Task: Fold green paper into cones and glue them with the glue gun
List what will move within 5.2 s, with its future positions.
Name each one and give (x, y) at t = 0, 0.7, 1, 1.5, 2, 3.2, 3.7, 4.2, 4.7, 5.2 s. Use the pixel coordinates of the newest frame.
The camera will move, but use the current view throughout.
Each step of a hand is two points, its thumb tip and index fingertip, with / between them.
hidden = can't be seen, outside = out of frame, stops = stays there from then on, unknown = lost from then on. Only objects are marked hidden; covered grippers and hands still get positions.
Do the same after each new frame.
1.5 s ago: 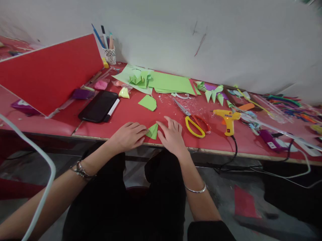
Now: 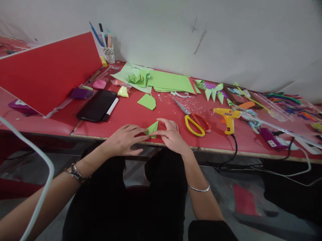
green paper piece: (152, 129) (153, 130) (153, 130) (155, 127) (156, 129) (156, 131) (154, 131) (157, 130) (158, 135) (163, 141)
left hand: (142, 148)/(149, 138) (142, 149)/(150, 138) (142, 149)/(150, 137) (144, 147)/(150, 136) (149, 150)/(155, 134) (151, 147)/(155, 128) (143, 133)/(147, 124) (147, 129)/(148, 119) (145, 129)/(147, 119) (156, 146)/(163, 138)
right hand: (165, 135)/(151, 135) (166, 133)/(152, 131) (168, 131)/(155, 125) (166, 129)/(159, 121) (165, 131)/(156, 127) (159, 133)/(153, 124) (159, 132)/(155, 122) (157, 130)/(158, 127) (158, 134)/(154, 129) (165, 141)/(164, 128)

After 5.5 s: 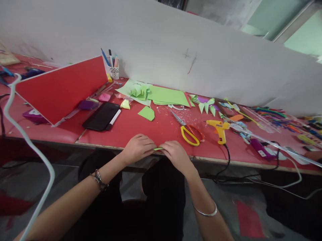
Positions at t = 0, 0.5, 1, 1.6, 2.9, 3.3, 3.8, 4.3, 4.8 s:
green paper piece: (158, 149) (151, 146) (152, 129) (148, 106) (158, 108) (160, 110) (162, 108) (160, 106) (160, 106)
left hand: (156, 150)/(156, 148) (153, 145)/(144, 149) (145, 126)/(142, 131) (155, 113)/(150, 111) (153, 114)/(148, 119) (154, 113)/(150, 119) (153, 111)/(150, 118) (149, 103)/(148, 110) (152, 109)/(148, 115)
right hand: (161, 149)/(158, 150) (159, 147)/(160, 156) (160, 137)/(166, 147) (155, 113)/(155, 113) (158, 108)/(155, 111) (156, 113)/(154, 110) (158, 110)/(156, 112) (160, 107)/(160, 111) (162, 106)/(160, 111)

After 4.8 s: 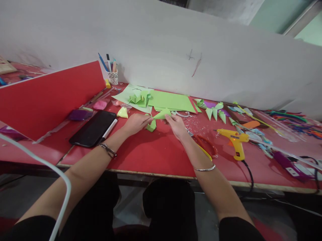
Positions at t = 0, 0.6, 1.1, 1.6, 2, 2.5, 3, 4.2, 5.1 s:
green paper piece: (163, 114) (158, 122) (155, 124) (158, 122) (163, 117) (163, 117) (159, 117) (154, 120) (161, 112)
left hand: (153, 119)/(149, 126) (156, 131)/(151, 129) (151, 125)/(151, 122) (152, 125)/(150, 125) (158, 127)/(154, 132) (157, 128)/(151, 133) (157, 126)/(150, 131) (158, 128)/(152, 132) (153, 116)/(149, 127)
right hand: (165, 115)/(163, 120) (154, 125)/(158, 129) (156, 127)/(153, 126) (154, 126)/(155, 126) (158, 121)/(158, 123) (159, 120)/(159, 120) (159, 120)/(158, 121) (158, 122)/(160, 124) (168, 113)/(168, 115)

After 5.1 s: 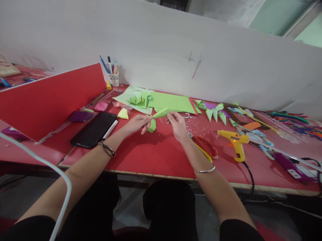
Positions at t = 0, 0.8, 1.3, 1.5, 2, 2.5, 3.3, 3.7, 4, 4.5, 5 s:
green paper piece: (161, 113) (150, 123) (149, 121) (149, 121) (149, 121) (153, 118) (161, 112) (163, 132) (166, 126) (163, 128) (158, 126)
left hand: (153, 117)/(149, 128) (158, 133)/(156, 132) (157, 128)/(153, 131) (158, 128)/(153, 132) (157, 126)/(154, 128) (156, 124)/(154, 122) (150, 110)/(148, 122) (153, 121)/(141, 131) (156, 125)/(153, 130) (163, 140)/(166, 117) (160, 131)/(164, 122)
right hand: (167, 114)/(167, 116) (155, 128)/(153, 129) (158, 126)/(154, 127) (158, 125)/(155, 127) (158, 125)/(155, 125) (160, 122)/(159, 122) (166, 116)/(167, 115) (151, 138)/(148, 116) (153, 128)/(154, 127) (155, 128)/(158, 128) (155, 131)/(154, 128)

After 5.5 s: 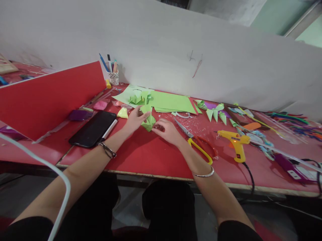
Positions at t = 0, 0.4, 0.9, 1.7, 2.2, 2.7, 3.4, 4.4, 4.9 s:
green paper piece: (146, 109) (141, 105) (137, 102) (140, 116) (133, 118) (128, 119) hidden (123, 123) (123, 123)
green paper piece: hidden hidden hidden hidden hidden hidden (153, 128) (154, 128) (156, 143)
fan-shaped green paper cutout: (148, 124) (146, 123) (143, 123) (145, 124) (145, 123) (143, 119) (144, 121) (142, 123) (139, 123)
left hand: (150, 112)/(148, 109) (145, 106)/(143, 105) (141, 108)/(136, 101) (141, 121)/(136, 109) (130, 122)/(130, 114) (125, 123)/(116, 125) (146, 131)/(147, 114) (139, 128)/(145, 113) (146, 147)/(153, 144)
right hand: (152, 130)/(153, 130) (148, 137)/(147, 124) (145, 135)/(147, 124) (147, 132)/(148, 127) (145, 130)/(149, 124) (149, 123)/(148, 114) (155, 118)/(153, 123) (161, 128)/(160, 118) (164, 146)/(159, 140)

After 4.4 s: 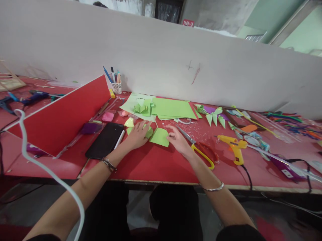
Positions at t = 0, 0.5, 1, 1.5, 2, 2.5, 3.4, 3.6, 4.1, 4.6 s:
green paper piece: (160, 137) (164, 151) (166, 163) (166, 159) stops
left hand: (146, 137)/(151, 123) (154, 155)/(160, 152) (161, 165)/(162, 164) (157, 164)/(160, 163) (161, 170)/(165, 170) (162, 166)/(158, 170) (162, 164)/(155, 168) stops
right hand: (167, 137)/(165, 128) (171, 155)/(167, 149) (174, 164)/(167, 166) (178, 165)/(172, 164) (175, 173)/(171, 171) (178, 170)/(175, 169) stops

